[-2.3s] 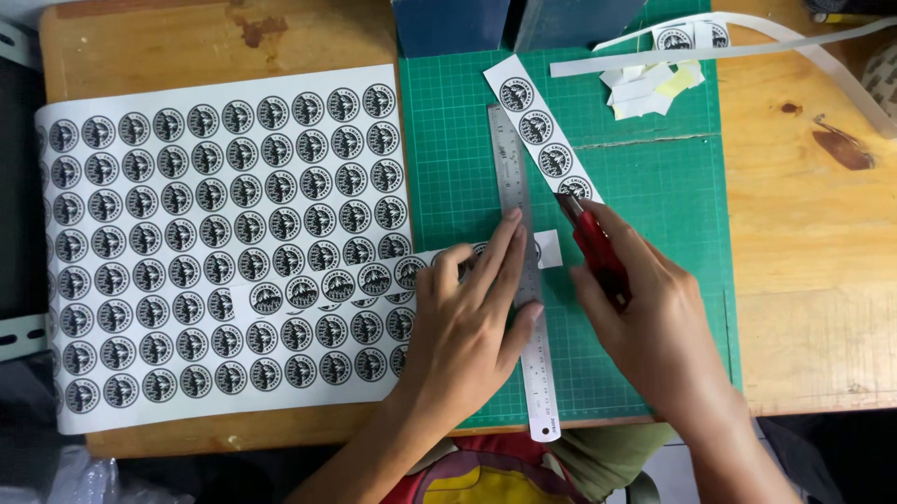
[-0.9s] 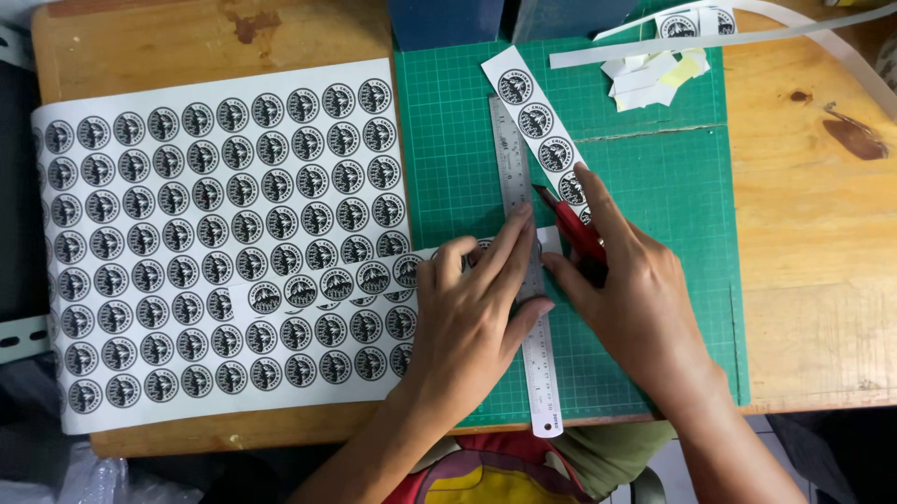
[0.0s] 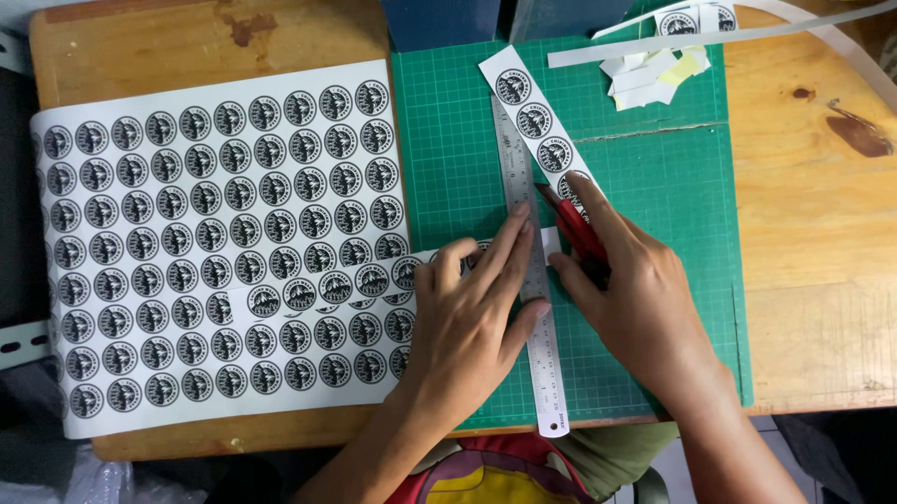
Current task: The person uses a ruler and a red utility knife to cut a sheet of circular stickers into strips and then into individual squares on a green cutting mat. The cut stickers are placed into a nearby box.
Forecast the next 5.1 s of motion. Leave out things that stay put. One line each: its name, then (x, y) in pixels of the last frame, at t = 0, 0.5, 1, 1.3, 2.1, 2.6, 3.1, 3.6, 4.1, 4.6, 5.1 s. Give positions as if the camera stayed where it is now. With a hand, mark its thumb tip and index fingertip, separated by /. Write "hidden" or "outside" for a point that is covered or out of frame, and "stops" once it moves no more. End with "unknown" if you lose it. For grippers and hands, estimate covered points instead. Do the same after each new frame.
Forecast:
red utility knife: (579, 232) (579, 234) (560, 274) (544, 258) (638, 235) (671, 261) (671, 261) (671, 261) (688, 258) (569, 255) (561, 239)
steel ruler: (530, 267) (530, 268) (529, 263) (527, 264) (513, 282) (510, 288) (512, 288) (517, 295) (516, 294) (497, 300) (496, 292)
long strip of round stickers: (395, 274) (395, 275) (392, 276) (391, 277) (385, 279) (384, 278) (385, 277) (387, 281) (388, 278) (382, 278) (371, 281)
small white paper offcut: hidden hidden hidden (551, 246) (551, 246) (551, 246) (555, 257) (621, 137) hidden hidden hidden
left hand: (547, 300)/(531, 229) (546, 299)/(528, 229) (543, 299)/(528, 226) (546, 298)/(528, 226) (528, 301)/(509, 248) (526, 292)/(508, 252) (527, 291)/(508, 250) (530, 295)/(514, 253) (547, 316)/(533, 242) (518, 321)/(489, 257) (510, 311)/(487, 244)
right hand: (560, 261)/(569, 177) (561, 262)/(569, 177) (563, 303)/(570, 224) (547, 310)/(565, 235) (641, 266)/(644, 192) (546, 271)/(549, 227) (547, 269)/(549, 256) (649, 133)/(650, 127) (654, 271)/(667, 219) (529, 258)/(568, 222) (550, 239)/(572, 206)

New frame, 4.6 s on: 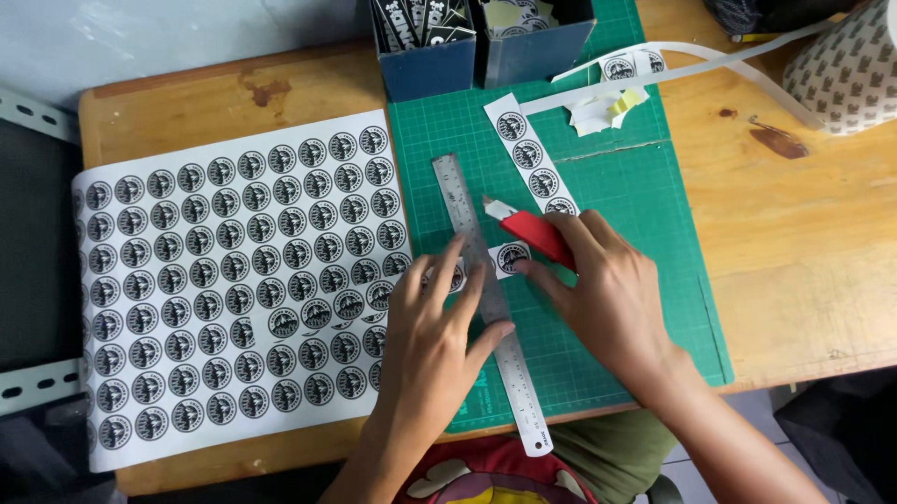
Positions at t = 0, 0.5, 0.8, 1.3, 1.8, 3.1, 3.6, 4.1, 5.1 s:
red utility knife: (542, 238) (536, 230) (534, 243) (536, 249) (531, 234) (542, 233) (549, 231) (547, 234) (497, 277)
steel ruler: (492, 304) (491, 297) (491, 297) (489, 291) (489, 287) stops
left hand: (512, 322)/(481, 266) (504, 314)/(479, 255) stops
right hand: (517, 266)/(547, 232) (533, 249)/(549, 219) (529, 279)/(547, 234) (532, 281)/(543, 229) (531, 276)/(541, 217) (537, 273)/(553, 216) (556, 268)/(573, 212) (557, 269)/(576, 214) (522, 329)/(519, 260)

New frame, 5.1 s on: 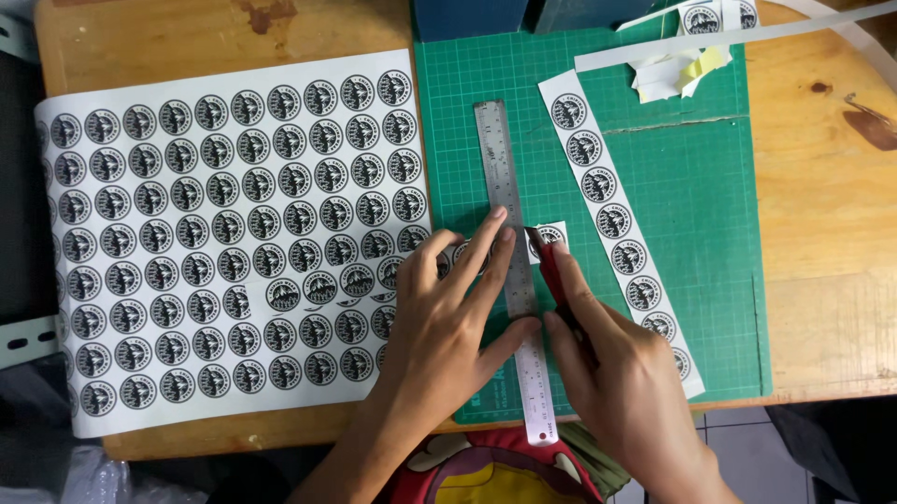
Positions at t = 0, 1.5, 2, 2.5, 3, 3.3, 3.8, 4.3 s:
red utility knife: (554, 283) (554, 293) (538, 322) (660, 243) (689, 289) stops
right hand: (553, 324)/(558, 247) (555, 323)/(561, 246) (543, 377)/(550, 299) (663, 272)/(653, 203) (559, 256)/(574, 209) (564, 254)/(566, 220) (550, 252)/(557, 243) (544, 274)/(541, 240)

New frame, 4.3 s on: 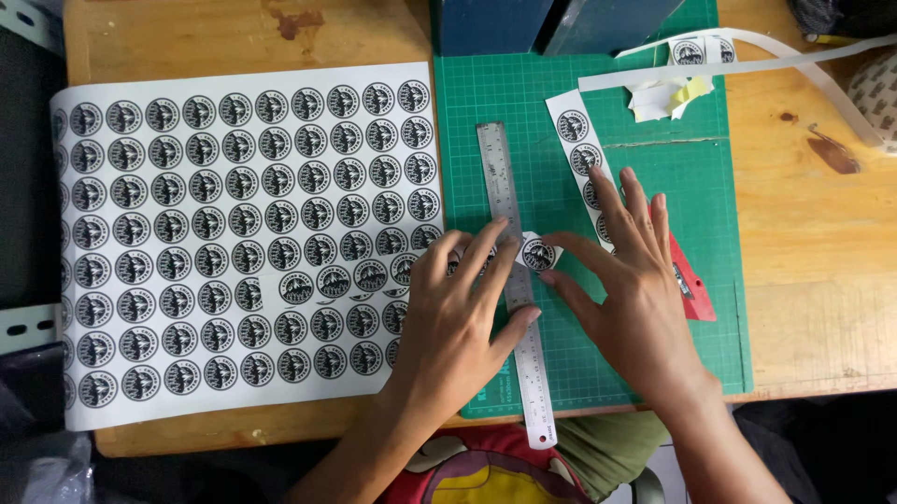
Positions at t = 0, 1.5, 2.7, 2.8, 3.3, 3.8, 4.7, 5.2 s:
steel ruler: (517, 286) (516, 286) (515, 287) (515, 287) (519, 289) (519, 291) (504, 287) (577, 221)
square-cut sticker: (540, 253) (537, 275) (536, 280) (536, 281) (538, 286) (539, 286) (541, 272) (544, 273)
left hand: (538, 305)/(514, 239) (502, 292)/(528, 254) (517, 295)/(523, 263) (517, 295)/(523, 268) (537, 297)/(535, 267) (534, 298)/(521, 303) (504, 295)/(530, 269) (516, 288)/(535, 252)
right hand: (547, 273)/(544, 241) (550, 294)/(536, 259) (541, 295)/(540, 262) (541, 293)/(541, 264) (544, 289)/(537, 274) (559, 254)/(547, 232) (517, 437)/(563, 464) (586, 363)/(617, 398)

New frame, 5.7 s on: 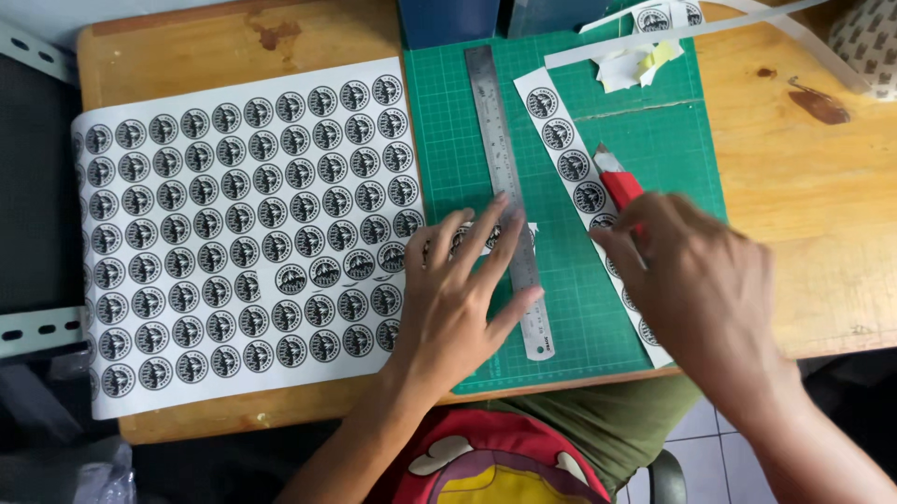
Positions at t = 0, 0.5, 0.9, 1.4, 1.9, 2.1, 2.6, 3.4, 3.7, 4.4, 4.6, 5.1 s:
red utility knife: (625, 193) (585, 207) (561, 200) (569, 207) (566, 244) (559, 250) (535, 237) (541, 234) (546, 251) (617, 178) (628, 182) (628, 182)
steel ruler: (509, 203) (521, 232) (523, 237) (524, 209) (520, 208) (520, 209) (517, 210) (518, 207) (519, 206) (506, 217) stops
left hand: (542, 286)/(520, 215) (542, 308)/(524, 225) (543, 316)/(519, 231) (549, 310)/(522, 226) (551, 308)/(522, 226) (552, 304)/(521, 228) (541, 308)/(524, 227) (549, 302)/(522, 226) (549, 304)/(523, 225) (540, 287)/(507, 236) (539, 286)/(512, 228) (550, 291)/(505, 238)
right hand: (591, 235)/(628, 233) (557, 226)/(594, 201) (536, 224)/(569, 195) (543, 239)/(577, 209) (566, 278)/(569, 208) (561, 285)/(560, 214) (545, 292)/(553, 218) (552, 290)/(552, 216) (559, 307)/(558, 234) (585, 209)/(584, 155) (525, 238)/(518, 214) (523, 240)/(525, 210)

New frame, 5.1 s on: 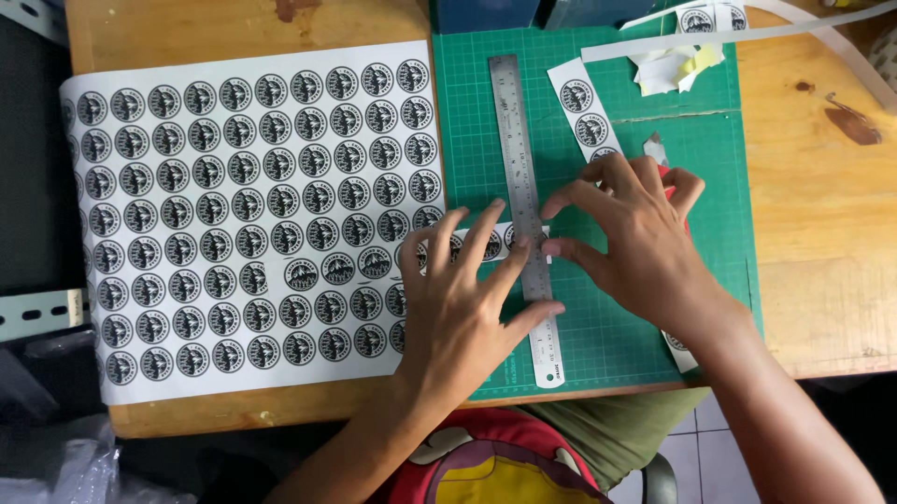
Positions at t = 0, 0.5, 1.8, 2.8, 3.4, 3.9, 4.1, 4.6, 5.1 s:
steel ruler: (527, 221) (516, 219) (490, 211) stops
square-cut sticker: (547, 244) (539, 246) (523, 252) (534, 272) (534, 290) (539, 294) (537, 301) (538, 288) (643, 63)
left hand: (567, 303)/(524, 245) (527, 299)/(531, 228) (516, 253)/(506, 265) (521, 262)/(518, 278) (525, 275)/(518, 295) (532, 281)/(522, 299) (532, 287)/(520, 306) (534, 272)/(525, 289) (511, 256)/(515, 228)
right hand: (540, 247)/(544, 216) (548, 242)/(554, 201) (525, 267)/(532, 232) (542, 250)/(543, 253) (558, 239)/(565, 246) (548, 265)/(550, 267) (573, 242)/(562, 263) (556, 275)/(557, 279) (678, 61)/(665, 92)

